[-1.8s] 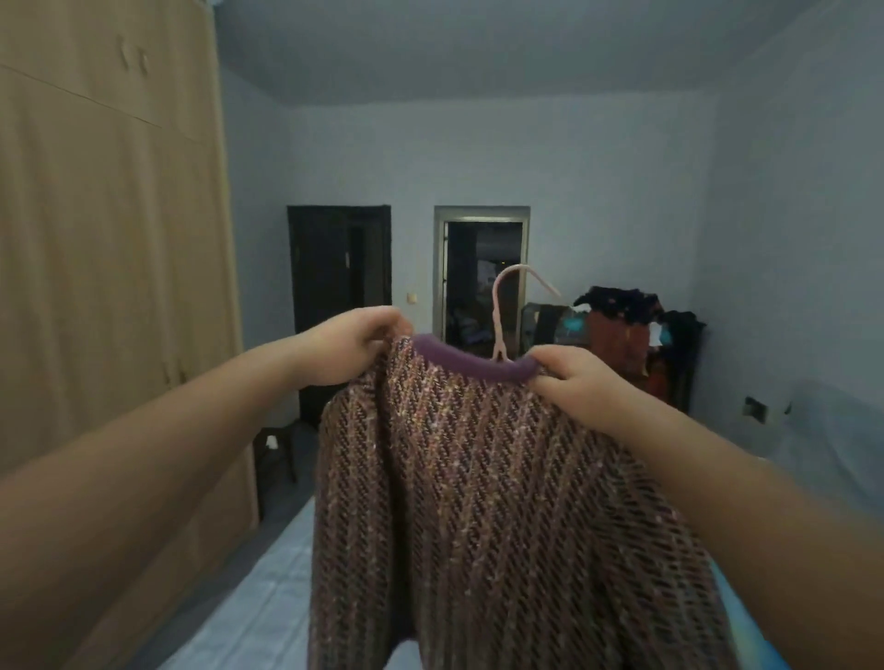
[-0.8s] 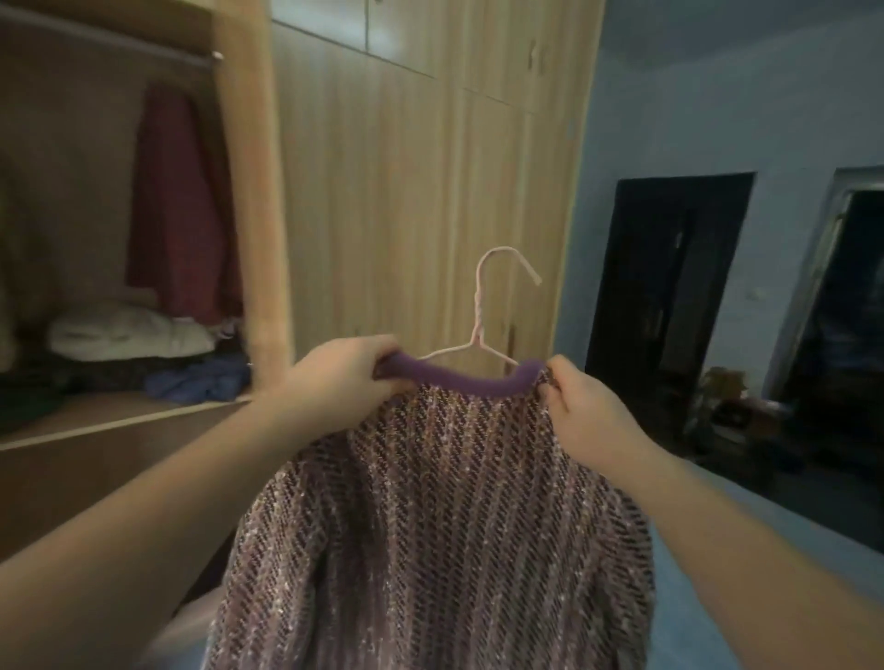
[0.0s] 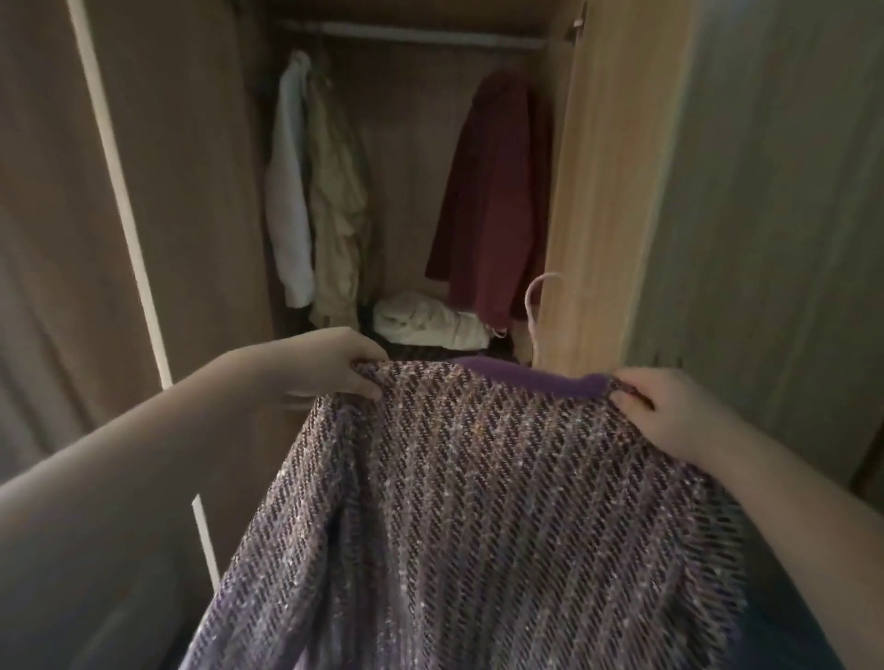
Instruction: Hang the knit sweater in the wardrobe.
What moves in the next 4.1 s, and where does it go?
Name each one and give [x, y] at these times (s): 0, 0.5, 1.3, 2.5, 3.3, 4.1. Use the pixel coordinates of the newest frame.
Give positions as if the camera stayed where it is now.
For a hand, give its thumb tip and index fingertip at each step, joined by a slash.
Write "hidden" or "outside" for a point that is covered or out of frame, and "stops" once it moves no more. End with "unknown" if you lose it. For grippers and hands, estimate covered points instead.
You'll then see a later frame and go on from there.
brown-purple knit sweater: [490, 525] [467, 403] [395, 325] [358, 186] [341, 130] [348, 159]
pink wire hanger: [533, 345] [484, 284] [384, 228] [374, 109] [358, 60] [367, 74]
left hand: [382, 397]/[393, 386] [417, 302]/[409, 309] [360, 268]/[358, 259] [360, 124]/[352, 120] [333, 60]/[327, 63] [360, 96]/[361, 76]
right hand: [608, 392]/[596, 394] [526, 316]/[524, 317] [440, 255]/[438, 255] [404, 158]/[402, 151] [351, 102]/[355, 77] [361, 123]/[360, 101]

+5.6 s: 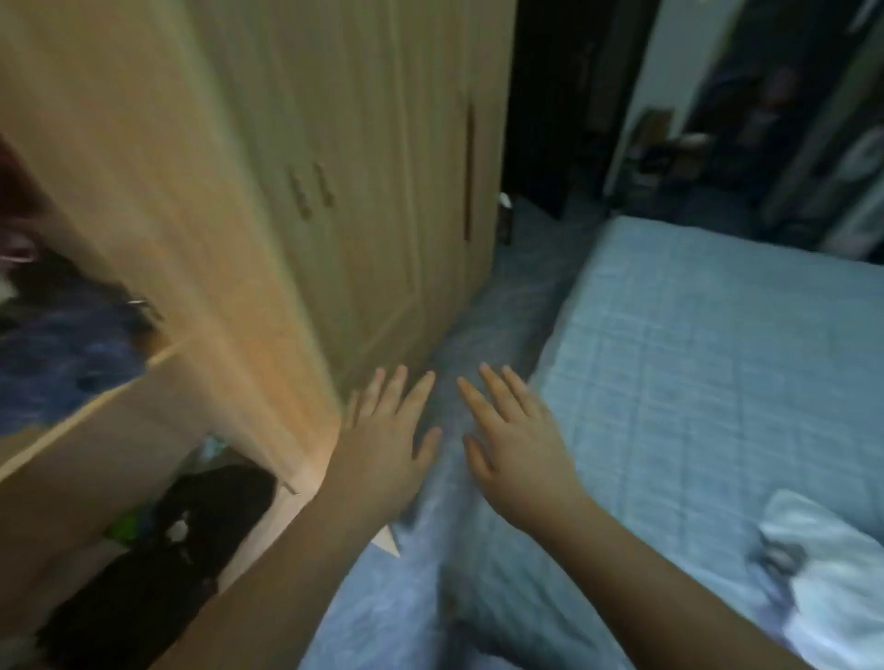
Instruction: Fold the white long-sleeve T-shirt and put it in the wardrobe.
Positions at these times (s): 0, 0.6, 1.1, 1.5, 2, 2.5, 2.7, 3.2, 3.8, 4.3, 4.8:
white long-sleeve T-shirt: [833, 580] [833, 580] [833, 580] [833, 580] [867, 606] [881, 617] [869, 613] [870, 608] [864, 581] outside outside
left hand: [436, 425]/[429, 367] [815, 548]/[801, 492] [799, 574]/[791, 534] [814, 608]/[816, 585] [819, 627]/[823, 601] [811, 622]/[817, 584] [824, 617]/[817, 590] [813, 625]/[806, 618] [824, 526]/[848, 552] [844, 599]/[803, 516] outside/[863, 445]
right hand: [467, 441]/[464, 383] [878, 590]/[879, 536] outside outside outside outside outside outside [855, 601]/[846, 598] outside outside

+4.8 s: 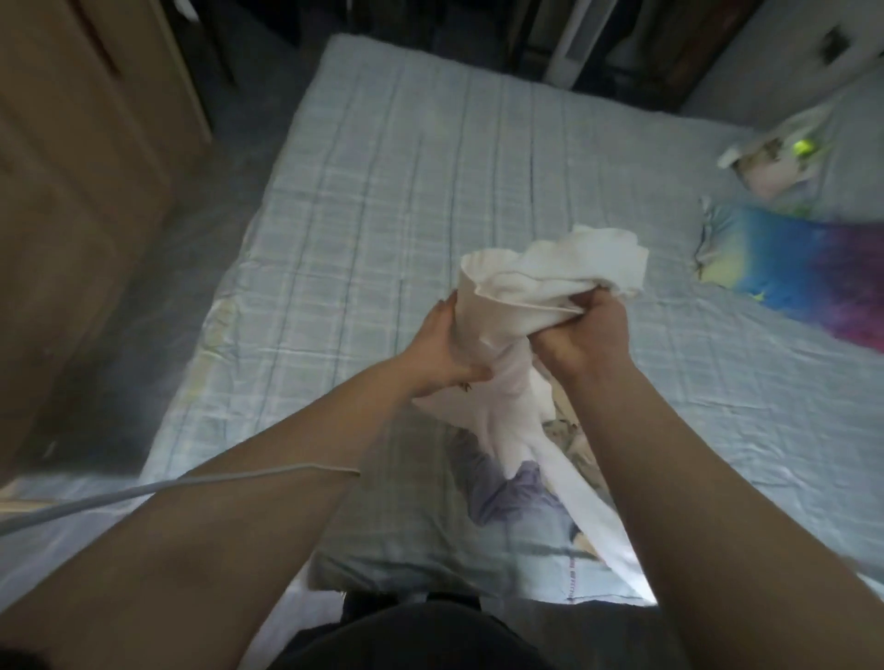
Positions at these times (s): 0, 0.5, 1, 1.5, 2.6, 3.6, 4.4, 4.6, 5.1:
white long-sleeve T-shirt: [514, 352] [511, 238] [490, 269] [494, 288] [681, 330] outside outside outside outside
left hand: [494, 374]/[470, 295] [571, 106]/[539, 80] [589, 46]/[528, 52] [545, 118]/[509, 76] [877, 29]/[848, 38] [873, 406]/[816, 356] outside outside outside
right hand: [563, 275]/[550, 247] [663, 60]/[634, 39] [477, 331]/[503, 319] [572, 224]/[563, 217] [858, 108]/[790, 141] outside outside outside outside

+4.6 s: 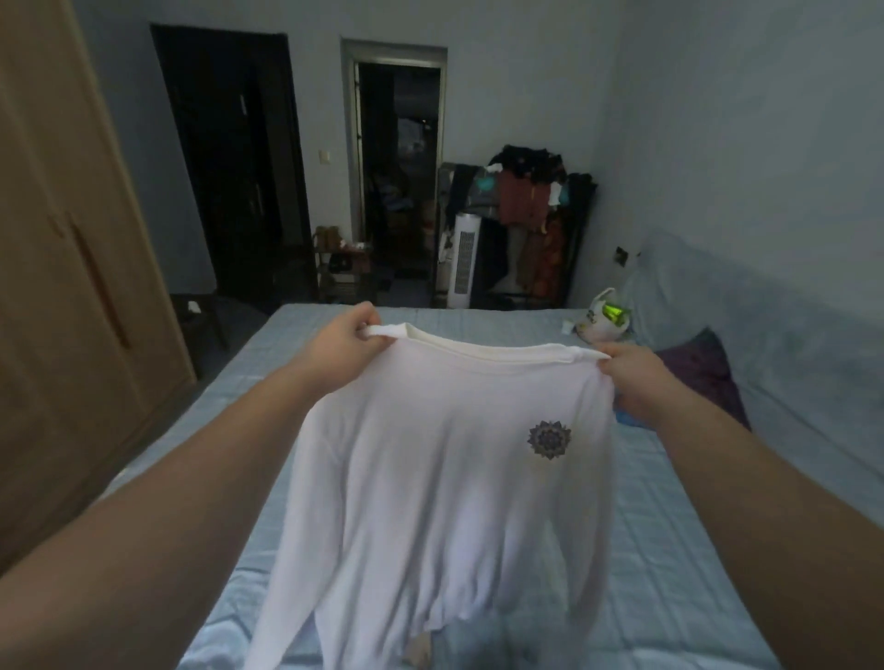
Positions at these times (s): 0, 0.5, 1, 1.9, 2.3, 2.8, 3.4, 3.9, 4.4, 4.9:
white long-sleeve T-shirt: [449, 490] [572, 523] [619, 476] [550, 523] [551, 521] [556, 536] [556, 536] [561, 538] [533, 523] [536, 528]
left hand: [388, 334]/[376, 339] [479, 348]/[453, 350] [530, 353]/[522, 363] [488, 447]/[484, 448] [515, 468]/[505, 454] [509, 477]/[500, 465] [392, 580]/[380, 577] [385, 606]/[384, 602] [335, 535]/[328, 538] [299, 599]/[295, 587]
right hand: [598, 371]/[580, 364] [734, 349]/[751, 363] [708, 359]/[725, 362] [562, 442]/[571, 444] [557, 458]/[557, 445] [548, 473]/[548, 463] [446, 544]/[439, 524] [437, 547]/[432, 528] [407, 521]/[408, 509] [426, 520]/[414, 520]

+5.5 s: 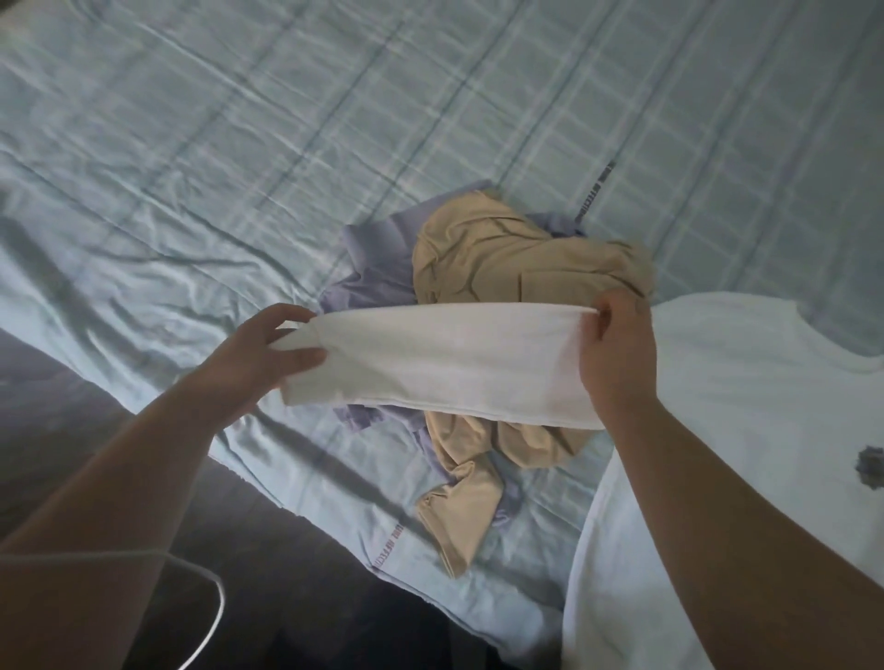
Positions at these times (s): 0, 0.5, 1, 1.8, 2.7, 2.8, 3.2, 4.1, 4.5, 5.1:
white long-sleeve T-shirt: [746, 497] [730, 485] [798, 514] [692, 476] [662, 480] [666, 481] [714, 493] [795, 504] [768, 485] [796, 497]
left hand: [323, 355]/[318, 323] [305, 351]/[298, 341] [622, 353]/[616, 346] outside outside outside outside outside outside outside
right hand: [594, 316]/[594, 307] [535, 362]/[552, 321] [669, 377]/[644, 362] outside outside outside outside outside outside outside

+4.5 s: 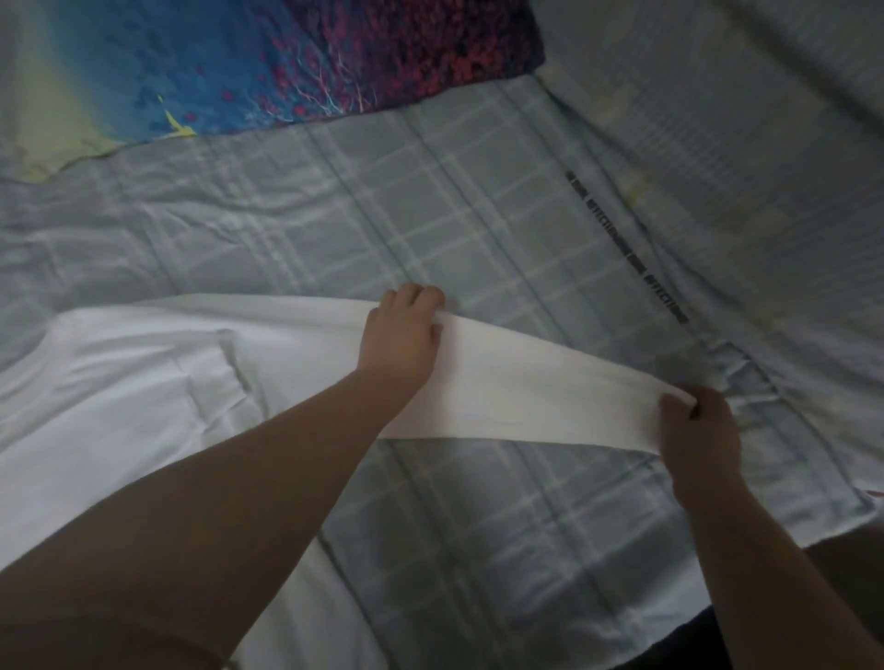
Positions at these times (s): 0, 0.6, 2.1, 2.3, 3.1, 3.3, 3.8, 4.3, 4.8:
white long-sleeve T-shirt: [138, 518] [131, 519] [104, 583] [119, 580] [119, 580] [127, 570] [128, 588] outside outside
left hand: [433, 325]/[440, 303] [454, 376]/[456, 342] outside outside outside outside outside outside outside
right hand: [671, 399]/[672, 392] [573, 372]/[605, 339] outside outside [252, 628]/[242, 567] [350, 665]/[370, 605] outside/[398, 645] outside outside

